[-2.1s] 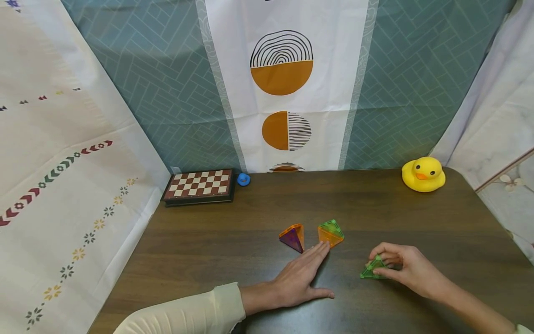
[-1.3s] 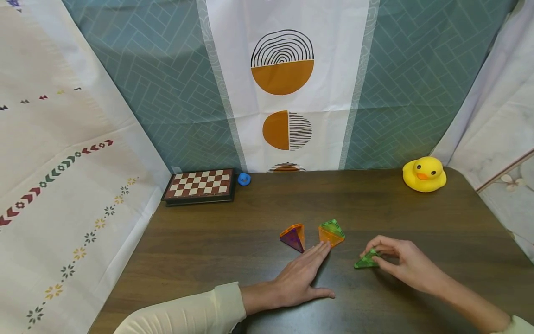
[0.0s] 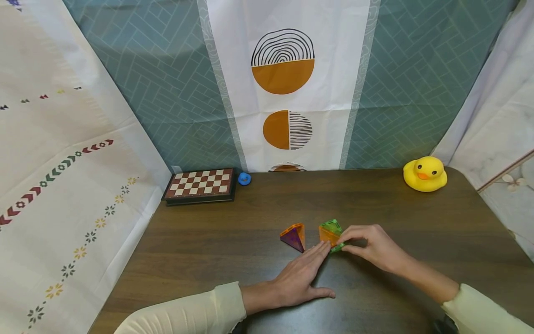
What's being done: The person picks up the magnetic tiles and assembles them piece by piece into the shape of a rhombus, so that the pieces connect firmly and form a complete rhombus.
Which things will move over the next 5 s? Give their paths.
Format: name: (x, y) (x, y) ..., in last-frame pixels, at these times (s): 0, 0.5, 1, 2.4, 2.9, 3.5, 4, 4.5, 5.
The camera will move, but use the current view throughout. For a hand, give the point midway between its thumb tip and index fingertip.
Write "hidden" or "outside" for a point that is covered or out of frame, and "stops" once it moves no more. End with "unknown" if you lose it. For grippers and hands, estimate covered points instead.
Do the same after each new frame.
right hand: (338, 248) (335, 245) (345, 232) (330, 232) stops

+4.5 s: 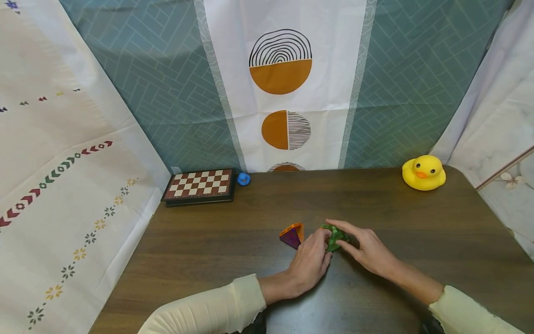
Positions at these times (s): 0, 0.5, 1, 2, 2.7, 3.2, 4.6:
purple and orange magnetic tile pyramid: (292, 236) (292, 236) (292, 236) (292, 236) (294, 237) (295, 237) (304, 241)
left hand: (330, 245) (331, 245) (326, 240) (286, 225) (287, 234) (288, 235) (300, 238)

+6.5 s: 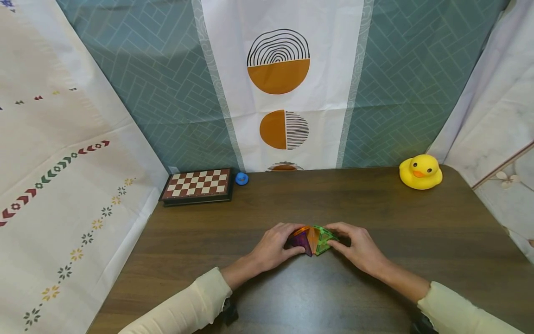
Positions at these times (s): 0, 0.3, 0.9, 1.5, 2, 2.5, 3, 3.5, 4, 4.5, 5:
right hand: (323, 237) (321, 237) (319, 236) (316, 236) (312, 237) (312, 237) (311, 236) (317, 235) (318, 236) (312, 237) (308, 240)

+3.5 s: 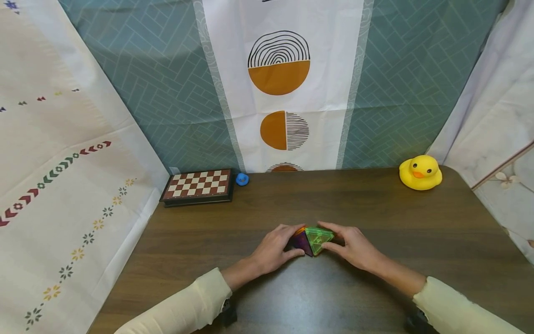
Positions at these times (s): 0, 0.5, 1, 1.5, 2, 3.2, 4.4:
left hand: (303, 239) (303, 239) (303, 238) (299, 239) (299, 240) (295, 242) (288, 244)
right hand: (317, 235) (318, 236) (312, 237) (308, 240) (307, 241) (319, 237) (328, 239)

